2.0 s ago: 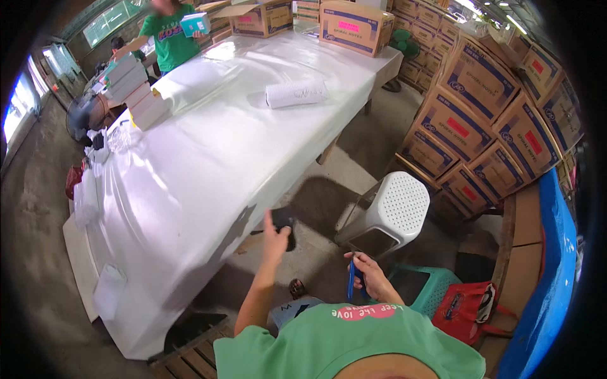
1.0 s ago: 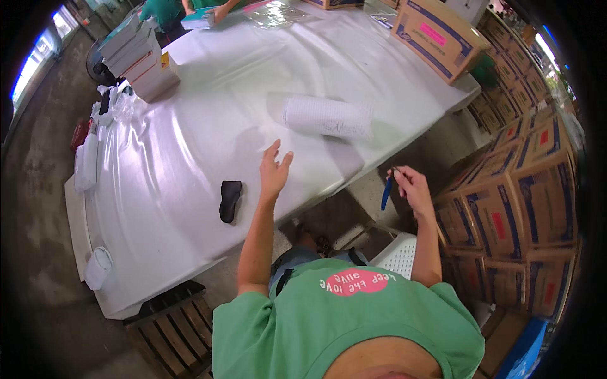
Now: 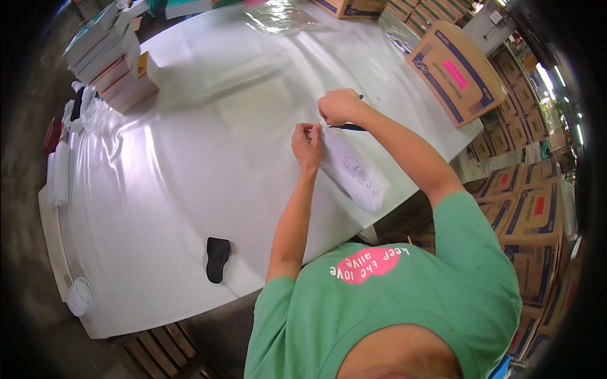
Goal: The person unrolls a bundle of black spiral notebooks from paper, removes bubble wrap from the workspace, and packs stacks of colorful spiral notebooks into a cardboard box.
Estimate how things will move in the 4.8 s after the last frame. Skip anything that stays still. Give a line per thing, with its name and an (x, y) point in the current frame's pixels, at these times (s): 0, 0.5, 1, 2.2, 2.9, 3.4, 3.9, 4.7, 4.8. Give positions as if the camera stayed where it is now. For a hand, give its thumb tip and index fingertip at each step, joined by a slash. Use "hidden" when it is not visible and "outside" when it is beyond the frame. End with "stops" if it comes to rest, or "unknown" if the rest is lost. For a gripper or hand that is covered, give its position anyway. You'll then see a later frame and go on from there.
blue-handled cutting pliers: (349, 123) (403, 187) (355, 134) (382, 176) (389, 173) stops
left hand: (318, 123)/(312, 128) (307, 126)/(303, 133) (317, 140)/(301, 127) (312, 154)/(288, 138) (333, 166)/(306, 146) (335, 167)/(313, 145) (328, 161)/(313, 145) stops
right hand: (334, 117)/(330, 117) (385, 177)/(381, 178) (338, 126)/(330, 125) (372, 167)/(368, 152) (332, 163)/(313, 142) (330, 166)/(314, 145) (340, 161)/(317, 139) (329, 152)/(317, 142) (323, 155)/(316, 144)

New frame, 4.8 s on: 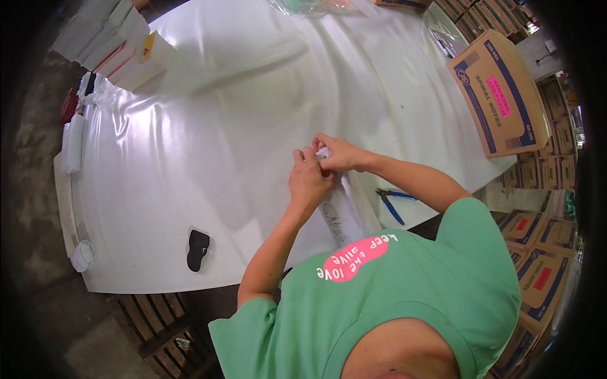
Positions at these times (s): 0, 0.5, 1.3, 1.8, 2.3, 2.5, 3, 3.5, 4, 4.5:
blue-handled cutting pliers: (392, 200) (392, 200) (392, 200) (392, 200) (396, 201) (393, 206) (376, 194) (343, 188) (365, 217) (407, 221)
left hand: (330, 174)/(313, 155) (319, 177)/(316, 156) (324, 169)/(317, 148) (327, 167)/(314, 151) (329, 168)/(311, 147) (322, 171)/(303, 152) (317, 156)/(310, 145) (317, 153)/(310, 144) (319, 153)/(311, 144) (340, 189)/(310, 153)
right hand: (320, 169)/(317, 153) (326, 162)/(321, 145) (328, 173)/(322, 141) (329, 177)/(317, 150) (370, 195)/(385, 176) (388, 206)/(401, 188) (378, 168)/(378, 163) (331, 160)/(334, 151) (355, 175)/(355, 170) (397, 189)/(389, 187)

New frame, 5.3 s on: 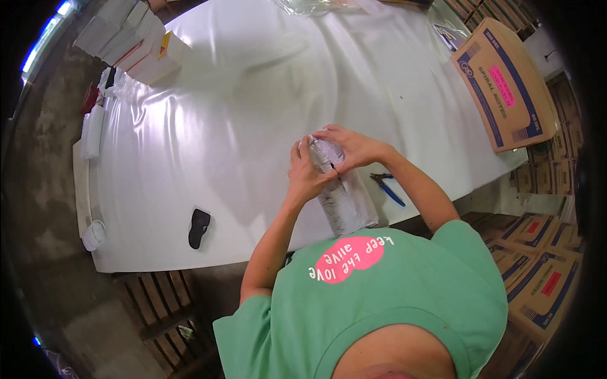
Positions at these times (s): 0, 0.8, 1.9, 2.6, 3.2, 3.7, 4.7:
paper-wrapped bundle of black spiral coils: (341, 186) (342, 182) (341, 183) (337, 181) (337, 182) (340, 181) (351, 176)
left hand: (333, 169)/(306, 137) (316, 156)/(310, 137) (336, 181)/(330, 164) (331, 183)/(333, 176) (342, 193)/(332, 182) (344, 197)/(340, 189) (353, 201)/(352, 191)
right hand: (337, 166)/(317, 134) (344, 154)/(326, 137) (342, 150)/(334, 136) (354, 182)/(343, 171) (345, 180)/(343, 174) (355, 196)/(352, 193) (366, 212)/(366, 208)

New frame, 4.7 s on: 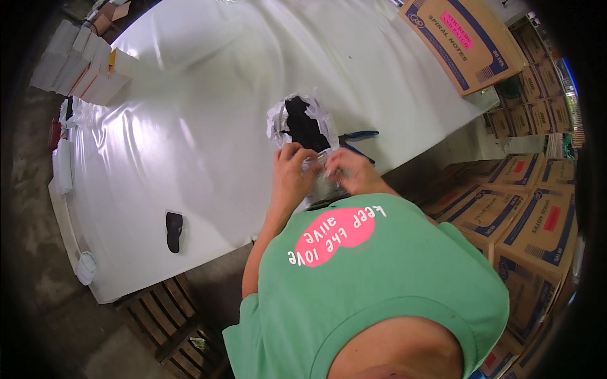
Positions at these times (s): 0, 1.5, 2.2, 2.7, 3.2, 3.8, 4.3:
paper-wrapped bundle of black spiral coils: (308, 142) (308, 147) (298, 104) (287, 114) (299, 120) (302, 126) (302, 128)
left hand: (317, 167)/(313, 157) (315, 199)/(312, 169) (322, 148)/(321, 131) (319, 159)/(319, 158) (301, 163)/(277, 168) (268, 88)/(258, 79) (247, 91)/(247, 93)
right hand: (332, 175)/(331, 171) (341, 190)/(339, 189) (371, 123)/(371, 113) (337, 108)/(340, 114) (345, 105)/(348, 111) (292, 76)/(302, 67) (295, 74)/(296, 70)

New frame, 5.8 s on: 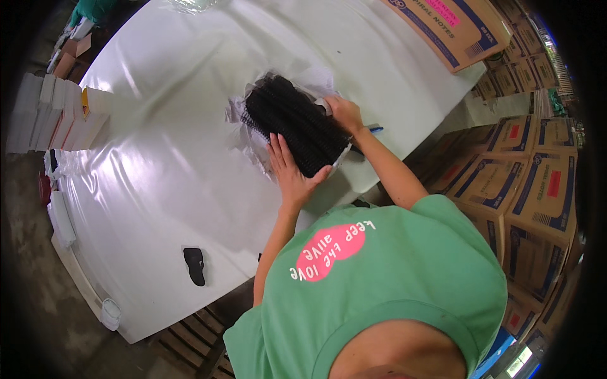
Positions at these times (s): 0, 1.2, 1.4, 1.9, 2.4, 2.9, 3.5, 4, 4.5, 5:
clear plastic bag of crumpled wrap: hidden hidden hidden hidden hidden hidden hidden (164, 214) (173, 213) (191, 231)
left hand: (332, 167)/(279, 134) (339, 193)/(295, 176) (323, 226)/(275, 210) (206, 344)/(193, 328) (253, 329)/(239, 323) (286, 269)/(284, 259) (276, 276)/(277, 271) (261, 261)/(262, 259) (264, 262)/(265, 260) (256, 263)/(258, 260)
right hand: (322, 107)/(326, 101) (284, 173)/(281, 183) (268, 194)/(263, 203) (202, 323)/(194, 319) (258, 326)/(245, 327) (197, 211)/(198, 205) (172, 210)/(172, 207) (175, 218)/(171, 218) (153, 205)/(146, 203) (197, 224)/(192, 218)

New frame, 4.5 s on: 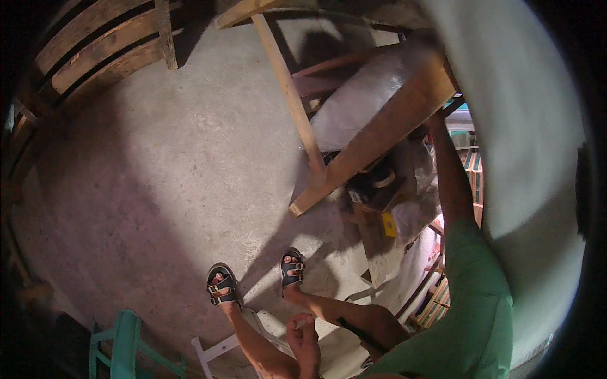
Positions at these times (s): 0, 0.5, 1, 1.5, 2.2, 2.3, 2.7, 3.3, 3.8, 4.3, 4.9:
clear plastic bag of crumpled wrap: (365, 102) (380, 155) (333, 358) hidden hidden hidden hidden hidden hidden hidden hidden
left hand: (310, 319)/(308, 316) (314, 308)/(306, 301) (344, 366)/(309, 339) unknown
right hand: (418, 99)/(425, 90) (410, 193)/(415, 182) outside unknown

